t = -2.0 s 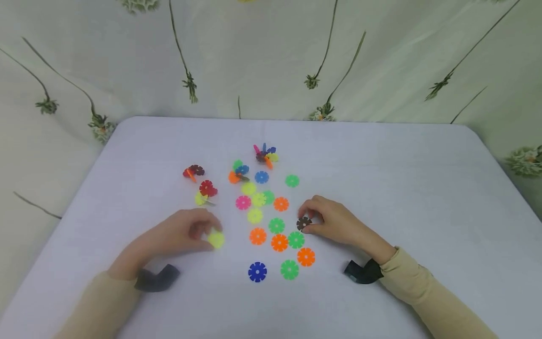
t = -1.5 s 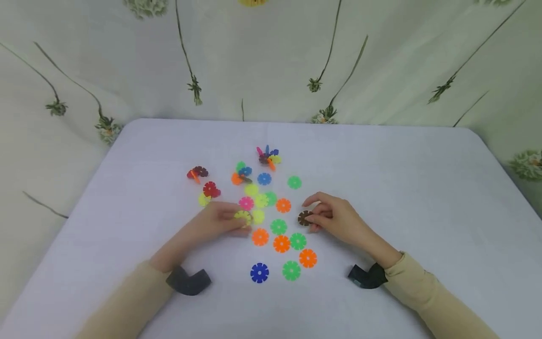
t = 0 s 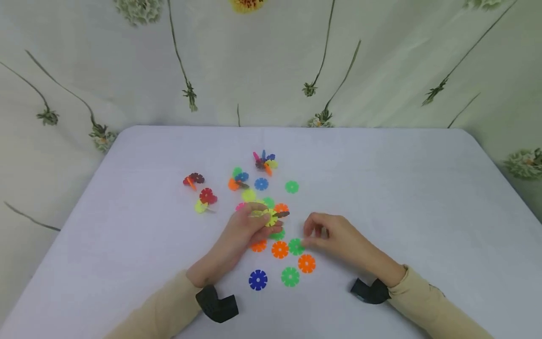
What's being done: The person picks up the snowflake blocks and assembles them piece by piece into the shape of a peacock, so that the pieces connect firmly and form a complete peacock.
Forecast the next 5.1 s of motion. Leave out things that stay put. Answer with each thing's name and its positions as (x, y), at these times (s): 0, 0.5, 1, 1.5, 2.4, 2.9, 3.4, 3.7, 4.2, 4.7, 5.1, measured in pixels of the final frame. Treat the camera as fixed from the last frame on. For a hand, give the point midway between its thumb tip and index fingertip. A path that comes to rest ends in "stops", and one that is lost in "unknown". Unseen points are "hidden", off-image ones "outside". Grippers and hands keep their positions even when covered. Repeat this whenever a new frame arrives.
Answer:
yellow snowflake block: (270, 218) (275, 223) (287, 233) (290, 234) (320, 181) stops
brown snowflake block: (281, 215) (286, 229) (299, 240) (299, 241) (328, 184) stops
orange snowflake block: (307, 264) (316, 237) (301, 226) (302, 228) (331, 178) stops
pink snowflake block: (241, 206) (241, 206) (241, 206) (241, 206) (241, 206) (244, 212) (279, 228) (281, 233) (270, 222) stops
green snowflake block: (296, 247) (296, 247) (296, 247) (296, 247) (296, 247) (297, 246) (296, 220) (294, 227) (281, 216) (283, 220) (283, 222)
left hand: (261, 212) (264, 225) (277, 235) (277, 233) (233, 211) (235, 213) (264, 228) (269, 232) (259, 222) stops
right hand: (290, 241) (300, 244) (288, 232) (289, 232) (319, 180) (285, 245) (283, 228) (280, 234) (279, 231) (276, 273) (279, 280)

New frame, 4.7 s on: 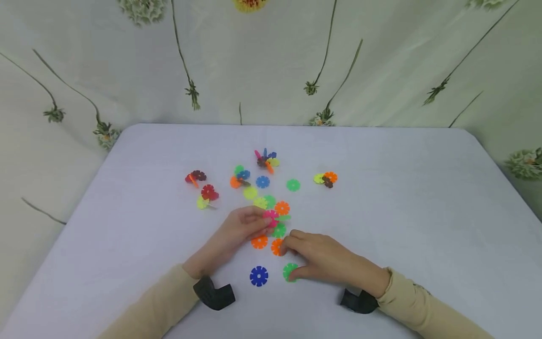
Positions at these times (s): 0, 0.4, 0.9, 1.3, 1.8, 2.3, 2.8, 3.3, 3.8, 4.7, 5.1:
pink snowflake block: (271, 218) (271, 219) (277, 228) (284, 236) (283, 236) (282, 239) (271, 230) (272, 232) (273, 233) (271, 230) (272, 240)
green snowflake block: (284, 218) (284, 219) (289, 230) (296, 242) (295, 242) (295, 242) (284, 238) (284, 240) (280, 246) (278, 243) (279, 250)
green snowflake block: (290, 272) (292, 275) (297, 253) (295, 226) (295, 228) (294, 230) (282, 227) (282, 228) (285, 235) (282, 232) (284, 239)
orange snowflake block: (282, 208) (282, 208) (282, 208) (282, 208) (282, 208) (282, 208) (282, 208) (282, 208) (285, 221) (283, 220) (281, 228)
left hand: (260, 221) (260, 221) (266, 229) (272, 236) (272, 235) (273, 236) (262, 231) (262, 234) (263, 231) (262, 228) (264, 233)
right hand: (276, 270) (279, 277) (287, 253) (287, 229) (286, 230) (283, 236) (278, 213) (271, 208) (278, 217) (277, 222) (274, 229)

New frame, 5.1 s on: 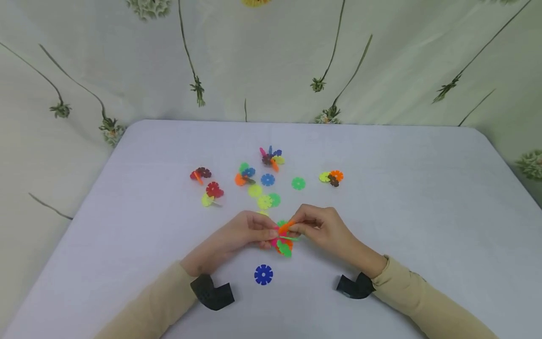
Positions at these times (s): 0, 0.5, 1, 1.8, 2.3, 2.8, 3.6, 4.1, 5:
pink snowflake block: (277, 238) (297, 214) (359, 180) stops
green snowflake block: (285, 249) (302, 226) (359, 188) stops
green snowflake block: (290, 238) (310, 219) (368, 184) stops
orange snowflake block: (286, 227) (310, 209) (372, 177) stops
green snowflake block: (298, 184) (298, 184) (298, 184) (299, 184) (302, 183) (300, 199) (313, 209) (295, 212) (286, 218)
yellow snowflake block: (263, 216) (263, 216) (263, 216) (263, 216) (263, 216) (263, 216) (259, 216) (276, 218) (278, 222)
left hand: (269, 231) (263, 225) (252, 237) (254, 240) (255, 238) (255, 236) (250, 219) (263, 221) (268, 222)
right hand: (279, 228) (304, 210) (362, 181) (291, 181) (284, 185) (282, 200) (295, 213) (284, 215) (277, 220)

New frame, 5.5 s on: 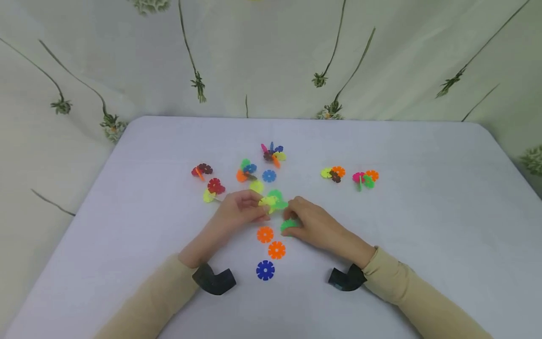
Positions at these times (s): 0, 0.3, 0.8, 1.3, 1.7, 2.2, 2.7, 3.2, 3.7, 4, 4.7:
green snowflake block: (280, 205) (284, 225) (283, 242) (273, 198) (273, 191) (276, 189) (280, 193) (284, 196) (261, 176) (254, 169) (272, 192)
yellow snowflake block: (268, 203) (275, 218) (277, 231) (262, 199) (263, 196) (273, 200) (277, 204) (279, 206) (261, 188) (249, 180) (270, 198)
green snowflake block: (289, 225) (292, 204) (284, 219) (252, 189) (254, 189) (260, 198) (263, 199) (267, 201) (247, 187) (252, 187) (264, 187)
orange snowflake block: (277, 250) (277, 250) (277, 250) (277, 250) (277, 246) (277, 218) (278, 219) (280, 220) (269, 201) (252, 192) (276, 209)
dark blue snowflake block: (265, 270) (265, 270) (265, 270) (265, 270) (265, 270) (265, 270) (265, 270) (265, 270) (265, 270) (265, 270) (293, 205)
left hand: (256, 206) (262, 214) (266, 226) (251, 208) (252, 206) (261, 211) (264, 209) (268, 211) (252, 199) (239, 190) (259, 208)
right hand: (274, 224) (284, 203) (275, 223) (273, 224) (270, 248) (268, 228) (269, 227) (270, 225) (271, 223) (255, 266) (281, 209)

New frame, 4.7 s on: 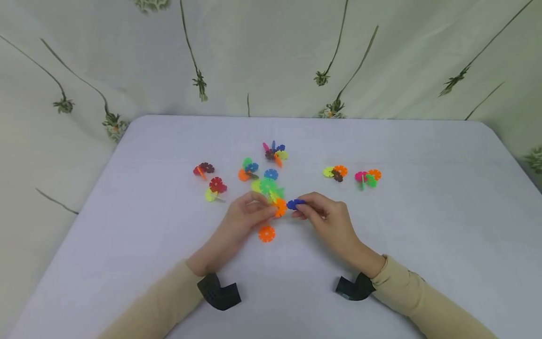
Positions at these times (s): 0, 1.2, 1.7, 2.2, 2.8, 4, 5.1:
green snowflake block: (274, 191) (285, 195) (352, 203) (365, 202) stops
yellow snowflake block: (273, 198) (279, 204) (356, 212) (369, 211) stops
green snowflake block: (267, 186) (276, 192) (347, 205) (359, 204) stops
orange snowflake block: (279, 208) (285, 216) (364, 222) (374, 219) stops
dark blue snowflake block: (296, 204) (298, 213) (375, 213) (385, 211) stops
yellow snowflake block: (275, 203) (275, 203) (275, 203) (273, 203) (260, 209) (287, 228) (274, 212)
green snowflake block: (278, 195) (278, 195) (278, 195) (278, 195) (280, 198) (298, 228) (279, 224)
orange snowflake block: (267, 234) (267, 234) (267, 234) (267, 234) (267, 234) hidden (291, 202)
left hand: (261, 207) (267, 213) (257, 205) (260, 205) (248, 209) (276, 233) (260, 210)
right hand: (284, 208) (290, 215) (362, 216) (365, 194) (266, 199) (280, 224) (281, 204)

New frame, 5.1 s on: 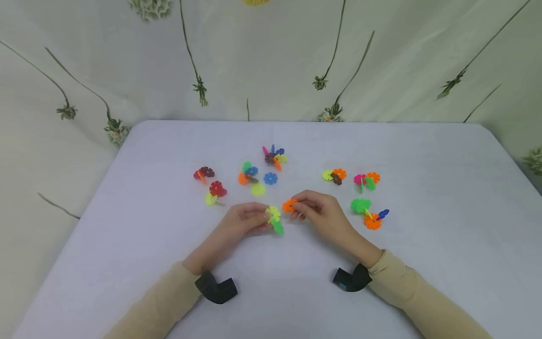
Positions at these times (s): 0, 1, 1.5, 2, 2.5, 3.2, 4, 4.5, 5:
yellow snowflake block: (273, 215) (271, 219) (274, 224) (282, 234) (283, 245) (278, 226) (281, 229) (290, 227) (292, 228)
green snowflake block: (278, 227) (272, 233) (265, 235) (273, 245) (272, 254) (271, 238) (275, 241) (295, 237) (294, 237)
orange snowflake block: (290, 205) (283, 217) (285, 232) (292, 244) (289, 258) (289, 235) (292, 237) hidden hidden
light blue snowflake block: (270, 178) (270, 178) (274, 190) (284, 215) (284, 229) (274, 213) (277, 217) (283, 220) (288, 221)
yellow snowflake block: (258, 189) (258, 189) (258, 189) (258, 189) (258, 189) (257, 190) (301, 206) (297, 216) (299, 216)
left hand: (259, 213) (261, 217) (259, 219) (268, 231) (269, 240) (263, 224) (266, 218) (268, 221) (274, 225)
right hand: (280, 207) (270, 184) (264, 188) (274, 212) (272, 224) (252, 189) (290, 206) (286, 213) (287, 214)

